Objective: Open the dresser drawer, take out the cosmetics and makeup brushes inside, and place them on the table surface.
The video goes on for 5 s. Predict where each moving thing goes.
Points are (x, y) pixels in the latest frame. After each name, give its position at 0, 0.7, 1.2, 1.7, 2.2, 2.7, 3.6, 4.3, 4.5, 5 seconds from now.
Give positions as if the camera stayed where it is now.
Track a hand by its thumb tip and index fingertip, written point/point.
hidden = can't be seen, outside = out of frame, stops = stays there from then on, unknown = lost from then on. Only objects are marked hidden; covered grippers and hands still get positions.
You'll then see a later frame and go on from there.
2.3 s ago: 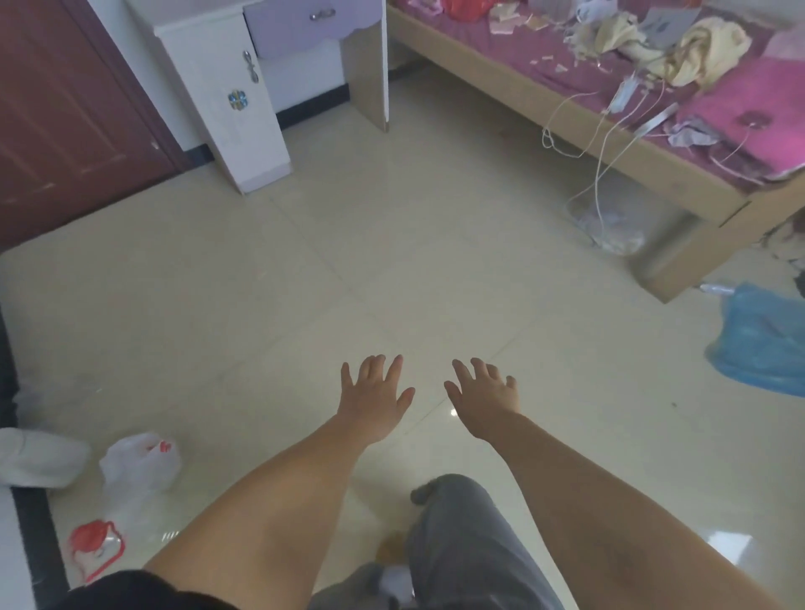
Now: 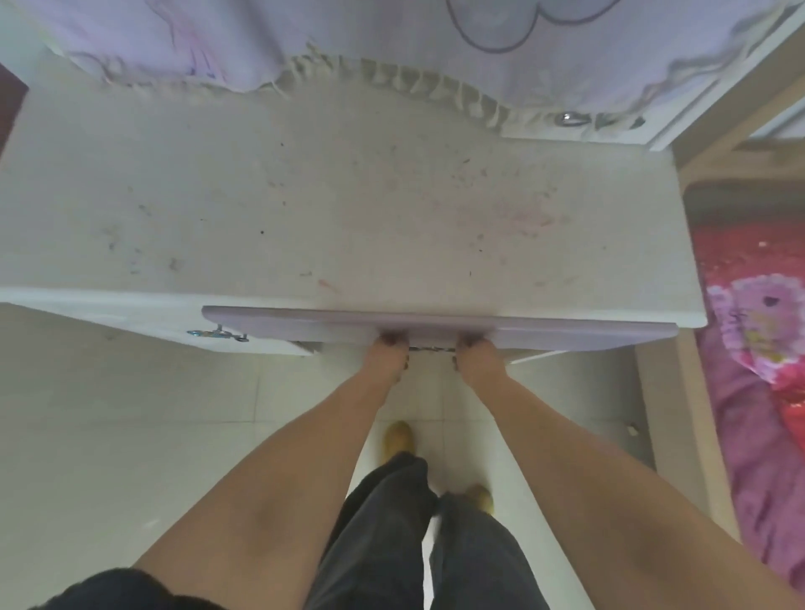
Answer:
drawer with lilac front: (438, 328) (444, 393) (445, 398) (441, 390) (424, 382) (451, 385) stops
pale pink stick with black ends: hidden (547, 408) (547, 408) (547, 408) (547, 408) (552, 402) (573, 307) (558, 222) stops
pale pink stick with black ends: hidden (551, 397) (551, 397) (551, 397) (551, 397) (551, 397) (619, 307) (574, 224) stops
left hand: (404, 337)/(406, 347) (404, 437)/(413, 433) (417, 441)/(421, 431) (414, 432)/(418, 426) (415, 445)/(404, 431) (553, 385)/(549, 381) (576, 278)/(578, 273) (552, 225)/(555, 222) (555, 361)/(554, 354) (517, 365)/(521, 339)
right hand: (460, 337)/(453, 350) (466, 437)/(453, 450) (459, 450)/(459, 451) (459, 445)/(455, 447) (461, 452)/(455, 457) (589, 384)/(569, 371) (625, 276)/(623, 275) (617, 228)/(607, 225) (598, 350)/(590, 353) (569, 390)/(559, 374)

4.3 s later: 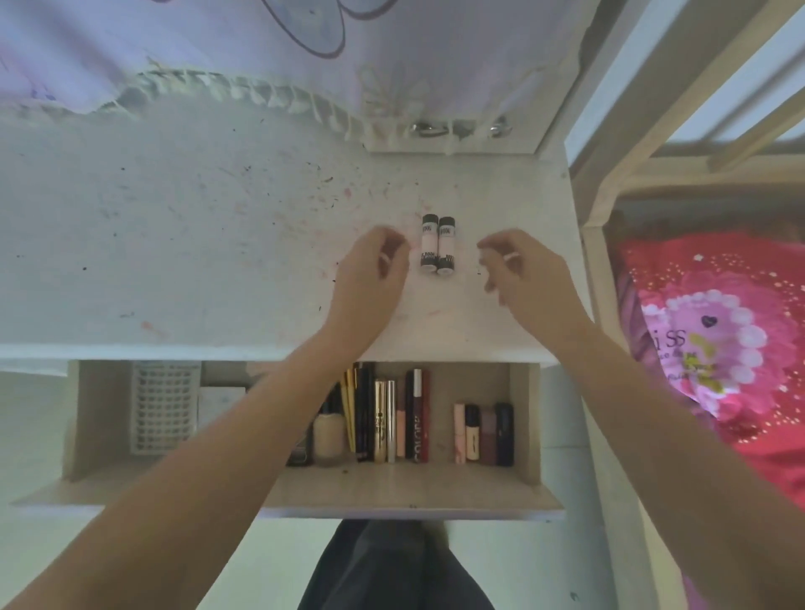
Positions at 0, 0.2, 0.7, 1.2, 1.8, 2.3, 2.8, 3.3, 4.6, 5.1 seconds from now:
red lip pencil: (425, 415) (425, 415) (425, 415) (429, 434) (393, 309) (427, 240) stops
slim pink tube: (459, 433) (459, 433) (459, 433) (463, 442) (485, 296) (467, 248) (475, 248) stops
maroon tube with white cap: (418, 416) (418, 416) (418, 416) (418, 416) (418, 416) (418, 416) (418, 416) (422, 431) (420, 241) (420, 241)
beige concealer with black cap: (473, 433) (473, 433) (473, 433) (473, 433) (473, 433) (473, 433) (473, 433) (471, 447) (491, 251) (491, 251)
left hand: (406, 250)/(410, 246) (433, 409)/(440, 397) (410, 408)/(420, 375) (419, 389)/(426, 368) (394, 246)/(402, 240) (406, 192)/(401, 182) (415, 402)/(418, 381) (427, 400)/(426, 379) (410, 334)/(417, 331) (398, 398)/(407, 367)
right hand: (484, 251)/(475, 247) (482, 394)/(472, 399) (470, 435)/(461, 416) (467, 421)/(457, 416) (492, 251)/(482, 249) (477, 211)/(472, 209) (475, 422)/(465, 415) (472, 437)/(467, 419) (526, 304)/(510, 300) (492, 436)/(483, 408)

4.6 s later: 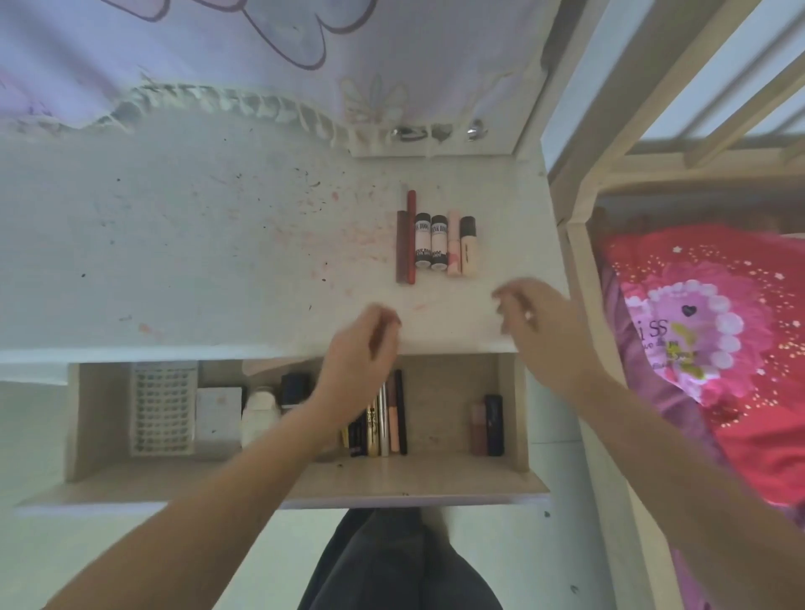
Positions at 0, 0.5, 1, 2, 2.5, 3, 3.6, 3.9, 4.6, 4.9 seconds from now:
black eyeliner pen: (401, 413) (401, 413) (408, 425) (396, 256) stops
mauve lip gloss: (478, 428) (476, 436) (473, 444) (494, 247) stops
peach lip tint tube: (394, 424) (394, 424) (394, 424) (394, 424) (394, 424) (410, 425) (389, 272) (388, 263) stops
dark navy lipstick tube: (494, 425) (494, 425) (494, 425) (494, 425) (494, 425) (489, 428) (513, 247) stops
gold mascara tube: (372, 431) (372, 431) (372, 431) (372, 431) (372, 431) (372, 431) (372, 431) (372, 431) (372, 431) (361, 408)
slim silver pen: (384, 421) (384, 421) (384, 421) (384, 421) (384, 421) (384, 421) (384, 421) (384, 421) (396, 417) (402, 400)
left hand: (397, 328)/(403, 325) (390, 393)/(398, 363) (408, 410)/(412, 396) (373, 230)/(373, 219) (387, 400)/(389, 367) (409, 406)/(420, 382) (391, 216)/(389, 215) (365, 256)/(370, 246) (370, 395)/(369, 373) (363, 403)/(361, 380)
right hand: (505, 296)/(490, 293) (482, 427)/(473, 400) (463, 436)/(457, 425) (523, 234)/(504, 222) (498, 418)/(495, 389) (487, 410)/(487, 401) (513, 210)/(503, 209) (516, 237)/(501, 231) (387, 394)/(389, 378) (382, 392)/(387, 377)

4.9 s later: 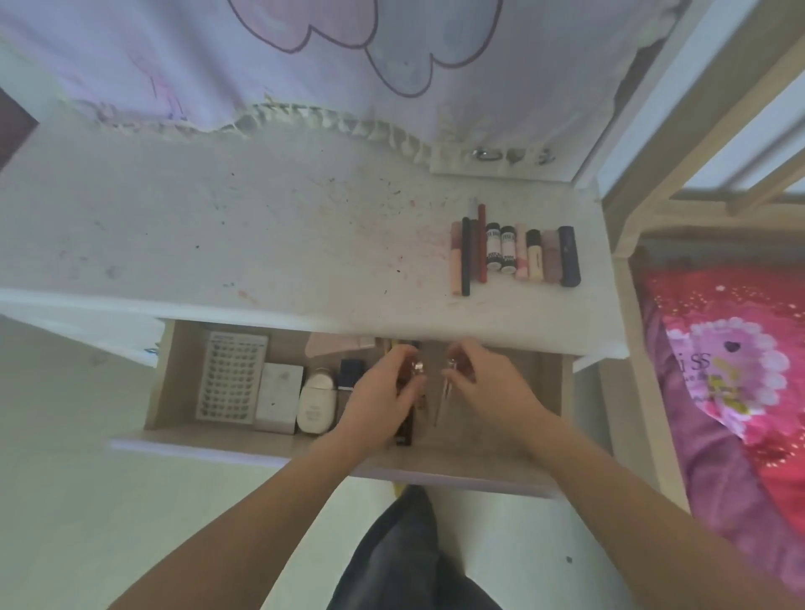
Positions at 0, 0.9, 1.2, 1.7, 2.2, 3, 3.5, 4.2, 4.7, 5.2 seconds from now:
gold mascara tube: (419, 384) (438, 254) (436, 237) stops
slim silver pen: (445, 395) (451, 254) (451, 236) stops
short black makeup pencil: hidden hidden hidden hidden (426, 385) (414, 255) (427, 245) stops
long black eyebrow pencil: (411, 394) (411, 394) (411, 394) (412, 393) (454, 387) (424, 254) (429, 244) stops
black makeup pen: hidden hidden hidden hidden hidden hidden hidden (417, 374) (378, 370) (412, 264)
thin yellow makeup brush: hidden hidden hidden hidden hidden hidden hidden (439, 377) (432, 368) (416, 212)
left hand: (425, 375)/(424, 356) (438, 200)/(430, 201) (402, 294)/(408, 298) (404, 372)/(402, 369) (412, 392)/(413, 391) (401, 221)/(391, 232) (389, 306)/(388, 319) (395, 387)/(399, 386) (376, 359)/(376, 353) (407, 227)/(396, 235)
right hand: (443, 369)/(447, 357) (450, 194)/(453, 194) (447, 286)/(440, 291) (414, 382)/(418, 391) (465, 408)/(467, 398) (414, 237)/(425, 246) (415, 325)/(417, 334) (440, 403)/(440, 395) (428, 386)/(432, 382) (413, 198)/(416, 190)

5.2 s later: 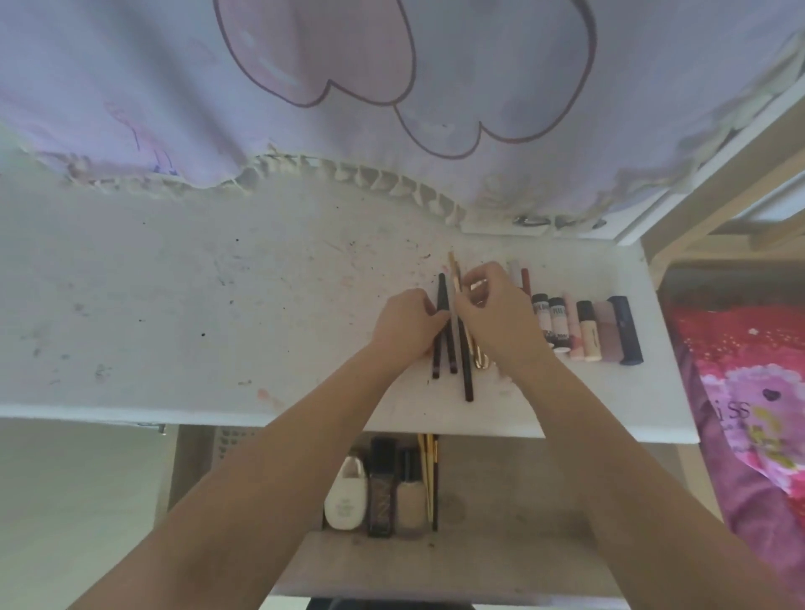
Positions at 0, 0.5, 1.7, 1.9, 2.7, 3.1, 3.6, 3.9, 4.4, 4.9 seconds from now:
thin yellow makeup brush: (459, 296) (430, 318) (438, 319) stops
wooden brush with blond bristles: (430, 472) (430, 472) (434, 476) (432, 491) (421, 320) stops
black brush with gold ferrule: (436, 480) (436, 480) (449, 467) (476, 477) (430, 298) (436, 324) stops
wooden brush with brown bristles: (424, 469) (424, 469) (424, 469) (424, 469) (424, 469) (424, 469) (452, 473) (474, 488) (455, 426) (392, 310)
beige foundation bottle with black cap: (410, 497) (410, 497) (410, 497) (410, 497) (410, 497) (410, 497) (416, 497) (432, 496) (386, 464) (426, 209)
left hand: (445, 305)/(431, 312) (398, 405)/(396, 416) (438, 439)/(422, 433) (435, 486)/(430, 484) (420, 308)/(407, 308) (408, 476)/(410, 459) (419, 474)/(410, 438) (442, 500)/(436, 451) (407, 469)/(394, 429) (440, 218)/(434, 204)
right hand: (460, 288)/(463, 278) (424, 314)/(424, 306) (455, 471)/(459, 466) (479, 500)/(488, 493) (433, 327)/(432, 312) (441, 479)/(442, 480) (463, 486)/(467, 477) (494, 496)/(490, 488) (447, 409)/(447, 398) (403, 326)/(410, 302)

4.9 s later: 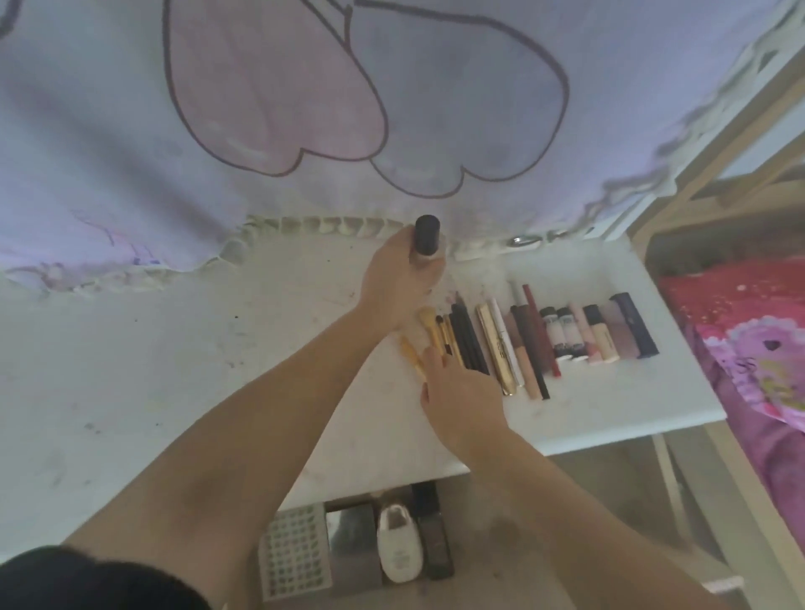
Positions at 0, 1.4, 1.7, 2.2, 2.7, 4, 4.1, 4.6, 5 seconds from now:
wooden brush with brown bristles: (418, 365) (434, 393) stops
beige foundation bottle with black cap: (425, 252) (448, 245) stops
white oval bottle: (399, 543) (402, 546) (388, 551) (341, 306) (390, 231) stops
dark rectangular foundation bottle: (433, 531) (427, 500) (429, 494) (426, 294) (406, 253) (412, 238) stops
mirrored rectangular compact: (353, 546) (353, 546) (353, 546) (353, 546) (353, 546) (352, 568) (346, 572) (399, 383) (408, 381)
peach makeup puff: (402, 486) (402, 486) (402, 486) (402, 486) hidden (411, 546) (414, 560) (363, 277) (360, 276)
left hand: (441, 259)/(431, 245) (416, 538)/(400, 520) (391, 555)/(379, 514) (347, 318)/(329, 299) (386, 237)/(379, 225) (351, 561)/(350, 539) (346, 567)/(349, 544) (390, 353)/(392, 330) (395, 349)/(390, 332)
right hand: (427, 371)/(427, 344) (415, 526)/(439, 505) (430, 524)/(443, 496) (410, 323)/(419, 295) (384, 261)/(405, 228) (414, 543)/(420, 536) (418, 547)/(419, 548) (376, 265)/(377, 263) (367, 266)/(372, 250)

